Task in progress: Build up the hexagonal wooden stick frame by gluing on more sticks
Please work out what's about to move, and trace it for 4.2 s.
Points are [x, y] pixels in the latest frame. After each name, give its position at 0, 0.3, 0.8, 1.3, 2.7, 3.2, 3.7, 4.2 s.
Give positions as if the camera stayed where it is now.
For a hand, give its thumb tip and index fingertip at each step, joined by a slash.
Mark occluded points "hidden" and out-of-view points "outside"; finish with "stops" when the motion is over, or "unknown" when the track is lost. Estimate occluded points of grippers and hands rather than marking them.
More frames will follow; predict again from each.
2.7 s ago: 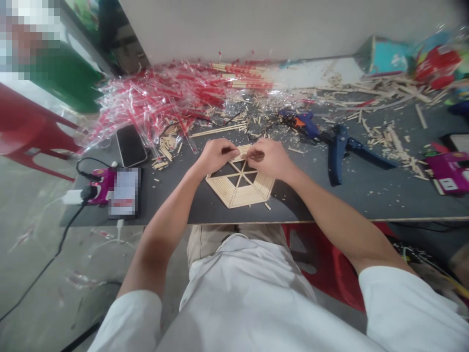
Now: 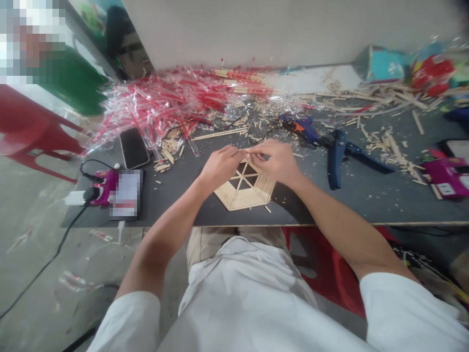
dark blue hand cutters: [345, 154] [345, 154] [345, 154] [345, 154] [342, 154] [338, 164] [274, 165] [267, 163]
long thin wooden stick: [248, 152] [250, 152] [250, 151] [251, 151] [274, 141] [274, 139] [280, 138] [280, 137]
left hand: [239, 157]/[242, 159] [238, 158]/[244, 160] [237, 158]/[242, 160] [239, 158]/[242, 159] [245, 154]/[246, 156] [246, 153]/[245, 155] [249, 155]/[248, 155] [250, 157]/[249, 159]
right hand: [251, 155]/[243, 156] [251, 155]/[244, 158] [252, 156]/[244, 155] [252, 156]/[245, 156] [339, 164]/[357, 156] [332, 176]/[334, 175] [271, 178]/[271, 172] [265, 177]/[266, 172]

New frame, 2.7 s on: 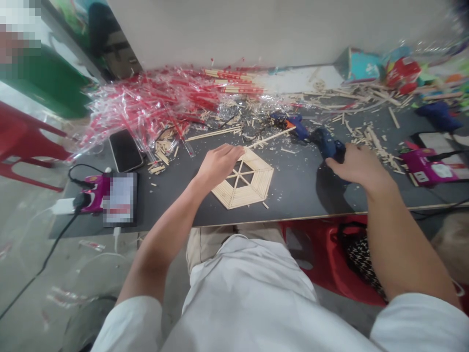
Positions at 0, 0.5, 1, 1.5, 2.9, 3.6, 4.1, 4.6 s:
dark blue hand cutters: [330, 150] [327, 159] [269, 162] [262, 160] [260, 158] [321, 148] [332, 143] [334, 147]
long thin wooden stick: [267, 139] [267, 137] [273, 136] [273, 135] [270, 125] [254, 130] stops
short wooden stick piece: hidden hidden hidden hidden hidden [229, 142] [231, 156] [235, 161]
left hand: [240, 153]/[240, 155] [241, 151]/[240, 153] [244, 154]/[243, 154] [245, 156]/[244, 158] [243, 156]/[239, 161] [226, 145]/[229, 147] [233, 158]/[236, 157] [234, 162]/[232, 165]
right hand: [327, 159]/[343, 151] [322, 170]/[324, 169] [266, 175]/[266, 169] [261, 174]/[261, 170] [263, 168]/[270, 182] [318, 157]/[325, 160] [316, 143]/[326, 136] [239, 161]/[237, 164]

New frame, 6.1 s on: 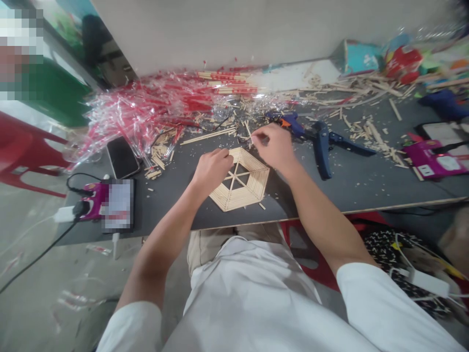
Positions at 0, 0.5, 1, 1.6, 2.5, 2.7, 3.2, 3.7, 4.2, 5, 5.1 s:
blue glue gun with orange trigger: [289, 123] [286, 122] [278, 112] [261, 122] [262, 126] [263, 126] [261, 127] [261, 127] [262, 125] [258, 125] [258, 127]
short wooden stick piece: [228, 160] [224, 156] [220, 152] [222, 149] [225, 151] [226, 152] [226, 152] [226, 151] [224, 148] [214, 137] [216, 139]
left hand: [230, 162]/[228, 169] [233, 160]/[233, 164] [221, 148]/[221, 145] [223, 148]/[227, 146] [227, 153]/[228, 151] [227, 153]/[227, 150] [228, 154]/[228, 151] [227, 154]/[228, 151] [227, 148]/[227, 148] [219, 135]/[214, 140] [220, 136]/[215, 141]
right hand: [255, 138]/[251, 139] [290, 131]/[292, 119] [265, 128]/[272, 120] [251, 140]/[262, 131] [257, 140]/[263, 135] [258, 139]/[263, 134] [257, 140]/[262, 137] [256, 141]/[261, 137] [258, 139]/[263, 132] [254, 139]/[258, 135] [253, 139]/[258, 136]

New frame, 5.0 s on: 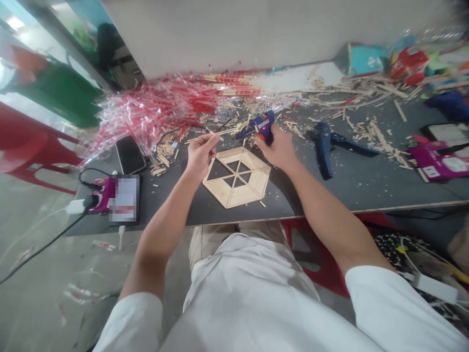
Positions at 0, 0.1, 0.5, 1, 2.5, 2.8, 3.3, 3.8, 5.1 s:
blue glue gun with orange trigger: [260, 125] [260, 126] [258, 127] [257, 127] [281, 132] stops
short wooden stick piece: [218, 136] [219, 138] [221, 139] [221, 139] [233, 154] [234, 156] [234, 152] [233, 159] [230, 160]
left hand: [222, 134]/[217, 139] [223, 135]/[218, 140] [224, 136]/[219, 142] [224, 135]/[220, 143] [243, 160]/[235, 157] [245, 163]/[236, 160] [236, 150]/[231, 155] [224, 150]/[223, 152] [225, 162]/[228, 157]
right hand: [256, 139]/[260, 135] [255, 139]/[260, 136] [255, 140]/[259, 137] [252, 140]/[258, 137] [237, 156]/[238, 154] [236, 162]/[240, 154] [240, 156]/[249, 146] [245, 154]/[246, 151] [237, 162]/[232, 166]

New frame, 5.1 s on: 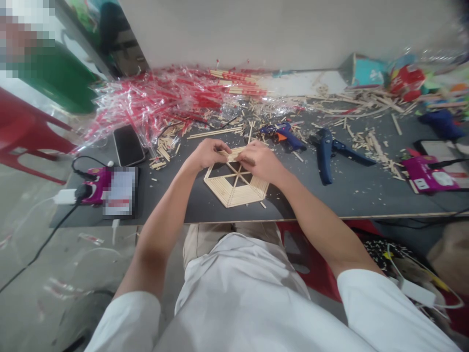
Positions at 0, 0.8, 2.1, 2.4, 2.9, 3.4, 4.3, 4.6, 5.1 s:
left hand: [227, 160]/[230, 155] [228, 161]/[227, 154] [230, 157]/[234, 160] [238, 163]/[237, 161] [238, 160]/[236, 165] stops
right hand: [240, 161]/[234, 164] [237, 161]/[231, 167] [236, 161]/[232, 159] [253, 145]/[247, 144] [245, 155]/[241, 154] [246, 155]/[242, 154] [242, 156]/[241, 153] [243, 158]/[242, 155] [244, 158]/[242, 158]

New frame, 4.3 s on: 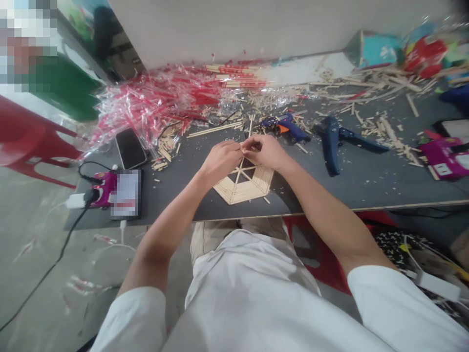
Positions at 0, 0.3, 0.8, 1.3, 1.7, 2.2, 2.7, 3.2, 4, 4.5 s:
hexagonal wooden stick frame: [240, 172] [240, 172] [240, 172] [240, 172] [240, 172] [240, 172] [240, 159] stops
left hand: [242, 156]/[238, 163] [241, 157]/[239, 163] [240, 156]/[239, 164] [238, 158]/[237, 163] [229, 147]/[230, 149] [219, 160]/[216, 153] [220, 137]/[218, 129] [234, 151]/[229, 147] [239, 152]/[233, 143] [241, 152]/[235, 141]
right hand: [243, 152]/[241, 149] [244, 154]/[243, 151] [245, 154]/[242, 154] [251, 135]/[250, 144] [249, 135]/[253, 145] [253, 139]/[254, 147] [251, 136]/[254, 132] [246, 150]/[252, 138] stops

